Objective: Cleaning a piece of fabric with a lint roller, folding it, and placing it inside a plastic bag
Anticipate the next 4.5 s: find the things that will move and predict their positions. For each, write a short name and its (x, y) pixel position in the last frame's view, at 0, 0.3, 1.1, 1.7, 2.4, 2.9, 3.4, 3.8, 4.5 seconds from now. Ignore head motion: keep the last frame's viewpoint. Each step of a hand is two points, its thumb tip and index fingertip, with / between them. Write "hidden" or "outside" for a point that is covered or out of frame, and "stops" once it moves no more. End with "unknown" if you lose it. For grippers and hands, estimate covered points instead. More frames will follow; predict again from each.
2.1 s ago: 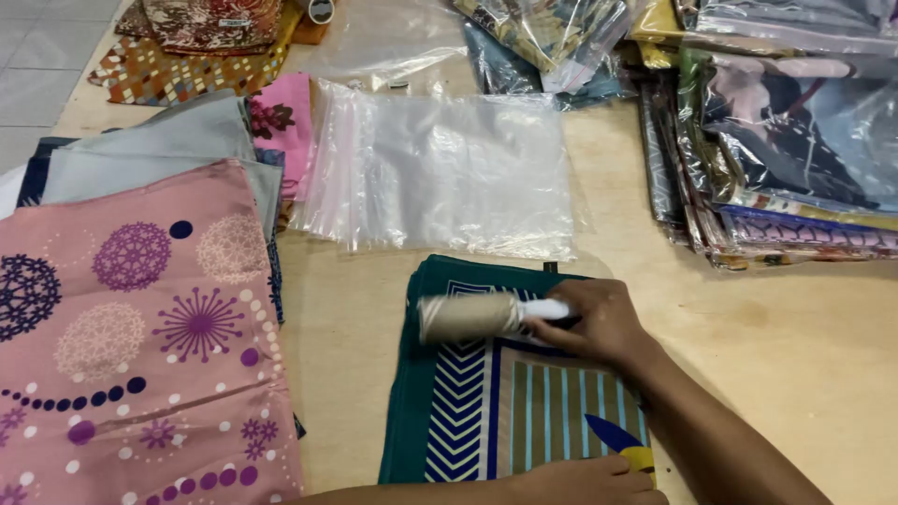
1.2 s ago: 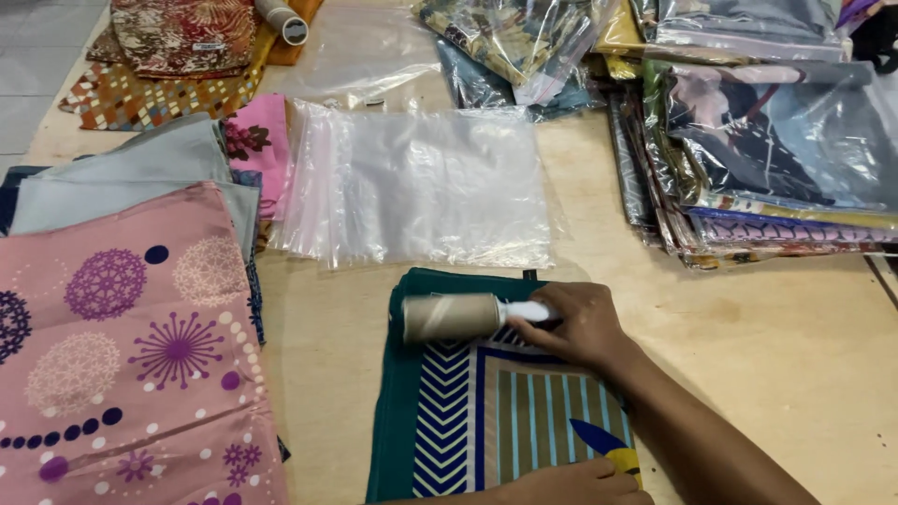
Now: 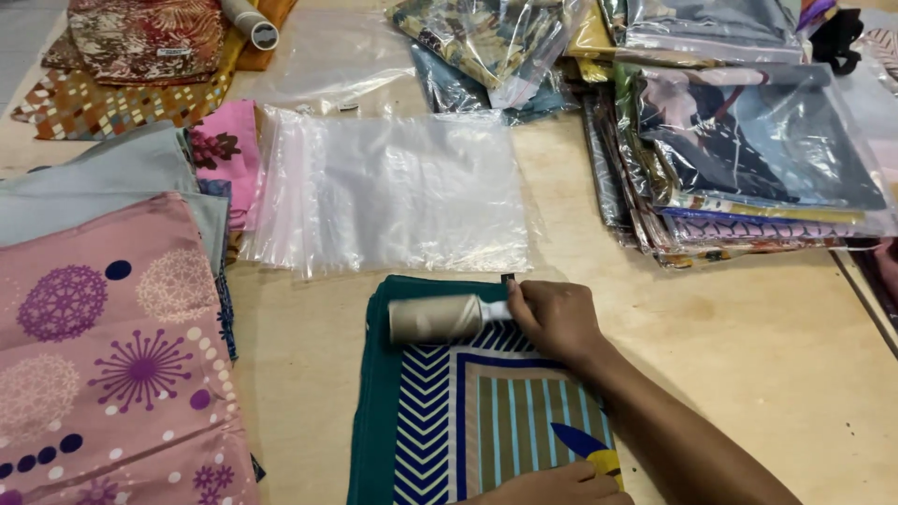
lint roller with white handle: (455, 317) (454, 341) (447, 312) (444, 340) (438, 319) (441, 312) (443, 304) (443, 296) (440, 314)
left hand: outside outside outside outside (584, 494)/outside unknown
right hand: (508, 289)/(521, 318) (503, 299)/(518, 330) (507, 287)/(515, 313) (509, 299)/(519, 323) (499, 290)/(515, 318) (504, 282)/(522, 315) (504, 284)/(507, 306) (503, 280)/(517, 312) (496, 308)/(518, 325)

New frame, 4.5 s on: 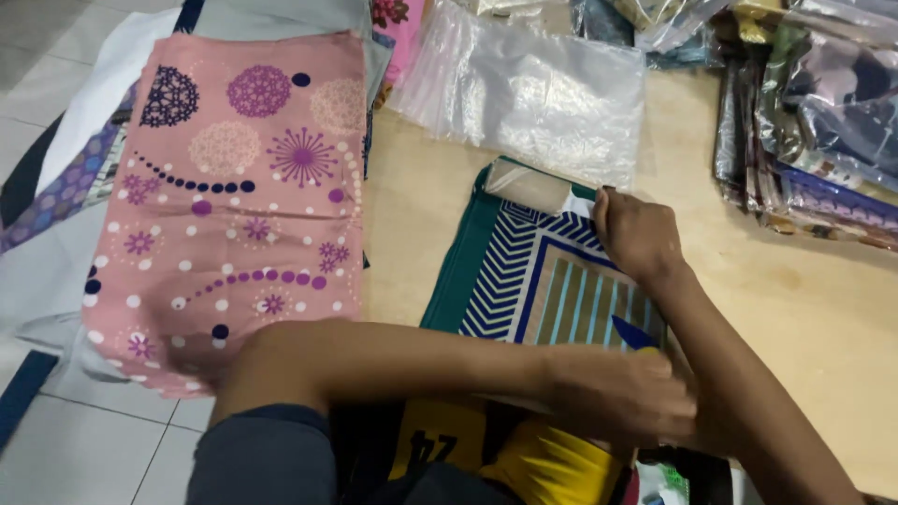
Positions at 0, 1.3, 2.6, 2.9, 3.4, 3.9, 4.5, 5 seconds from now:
lint roller with white handle: (544, 192) (528, 266) (530, 313) (537, 268) (587, 305) (679, 224) (646, 361) (661, 350)
left hand: (663, 432)/(683, 425) (509, 180)/(512, 152) (506, 189)/(508, 171) (505, 185)/(507, 172) (505, 187)/(509, 171) (513, 181)/(524, 153) (636, 250)/(662, 246) (649, 239)/(662, 244)
right hand: (599, 196)/(610, 222) (589, 254)/(596, 287) (591, 268)/(603, 297) (599, 251)/(612, 283) (627, 245)/(637, 274) (756, 220)/(743, 275) (718, 328)/(732, 375) (748, 324)/(721, 347)

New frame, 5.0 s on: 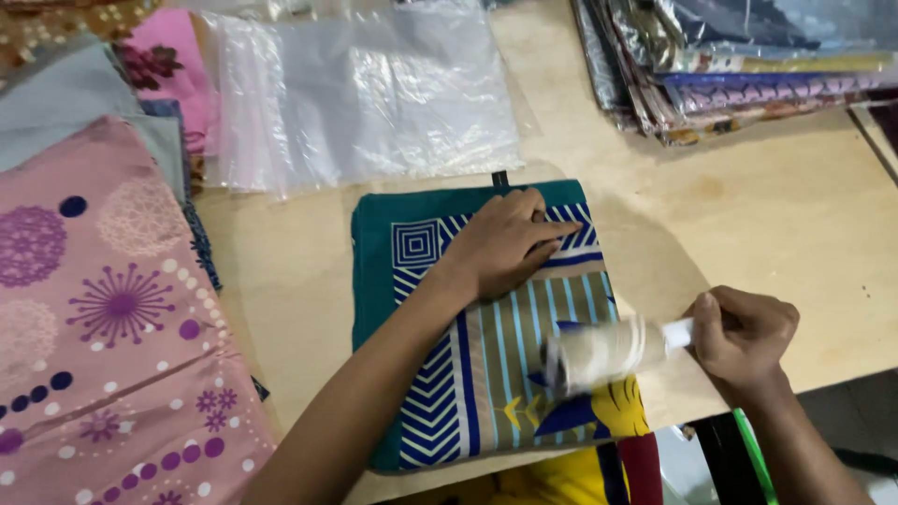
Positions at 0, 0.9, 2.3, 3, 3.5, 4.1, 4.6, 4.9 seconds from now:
lint roller with white handle: (624, 348) (596, 321) (611, 371) (631, 391) (602, 362) (616, 332) (605, 381) (598, 355)
right hand: (702, 292)/(683, 319) (669, 290)/(674, 332) (683, 310)/(670, 331) (680, 313)/(671, 343) (659, 317)/(660, 327) (694, 290)/(702, 336) (662, 311)/(673, 335) (661, 305)/(667, 328)

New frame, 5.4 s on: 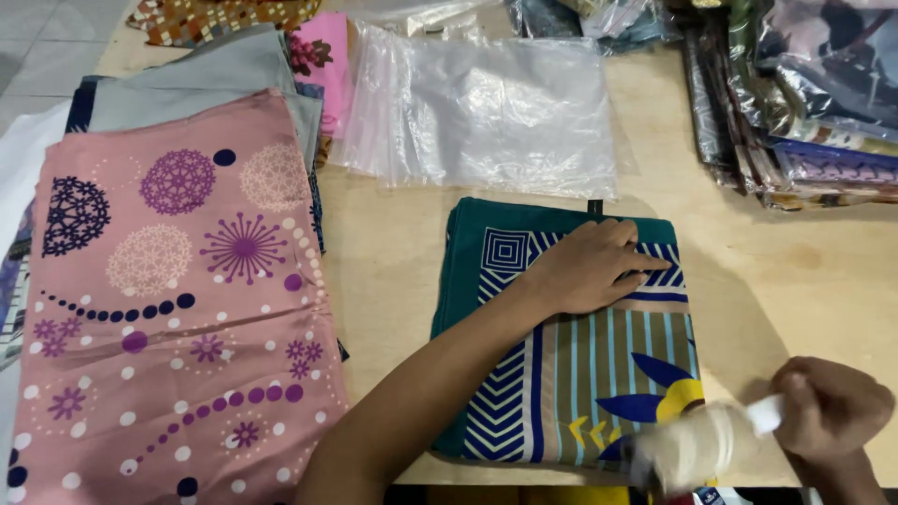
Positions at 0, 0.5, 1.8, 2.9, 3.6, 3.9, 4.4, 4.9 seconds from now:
lint roller with white handle: (707, 438) (679, 379) (674, 374) (688, 433) (686, 400) (691, 435) (698, 441) (690, 391)
right hand: (794, 368)/(773, 400) (755, 342)/(755, 376) (752, 350)/(758, 392) (759, 363)/(762, 381) (779, 349)/(774, 386) (755, 366)/(757, 396) (766, 370)/(756, 390) (780, 350)/(773, 397)

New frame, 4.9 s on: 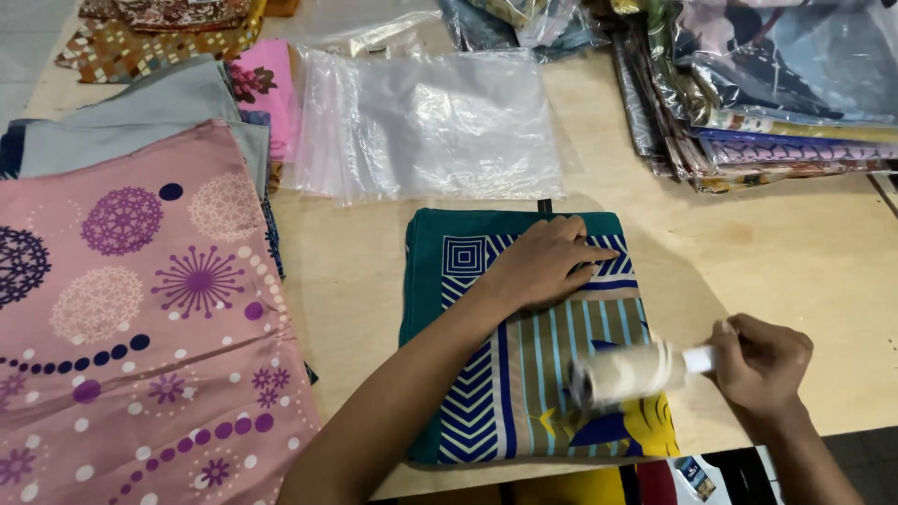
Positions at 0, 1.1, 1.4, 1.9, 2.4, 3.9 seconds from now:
lint roller with white handle: (647, 370) (648, 404) (631, 360) (644, 396) (642, 367) (644, 352)
right hand: (719, 322)/(718, 366) (703, 332)/(705, 354) (695, 322)/(708, 364) (708, 331)/(708, 351) (715, 323)/(707, 354) (727, 314)/(740, 359)

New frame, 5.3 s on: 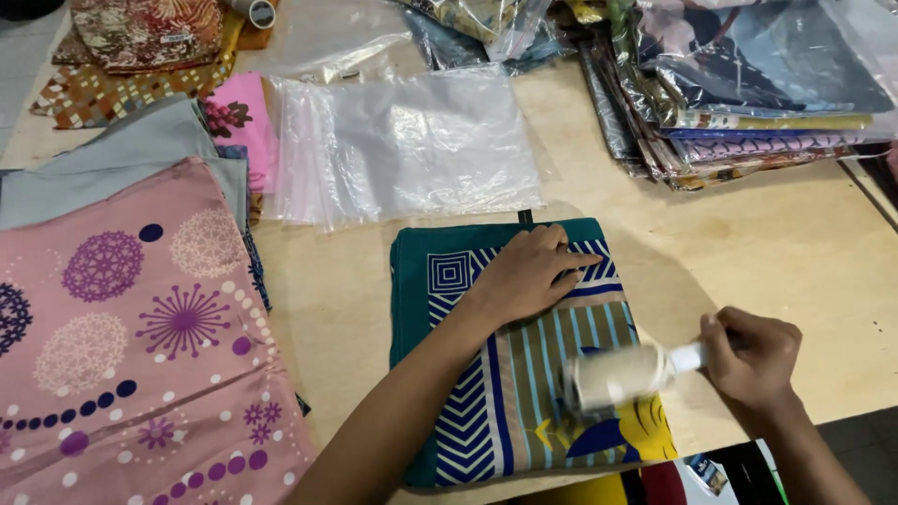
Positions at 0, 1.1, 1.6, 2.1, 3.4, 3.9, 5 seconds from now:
lint roller with white handle: (637, 372) (631, 345) (638, 398) (630, 357) (649, 398) (625, 350) (641, 394)
right hand: (706, 314)/(707, 355) (705, 313)/(707, 358) (697, 328)/(685, 347) (700, 314)/(716, 363) (711, 327)/(722, 373) (683, 322)/(691, 361) (693, 329)/(679, 348)

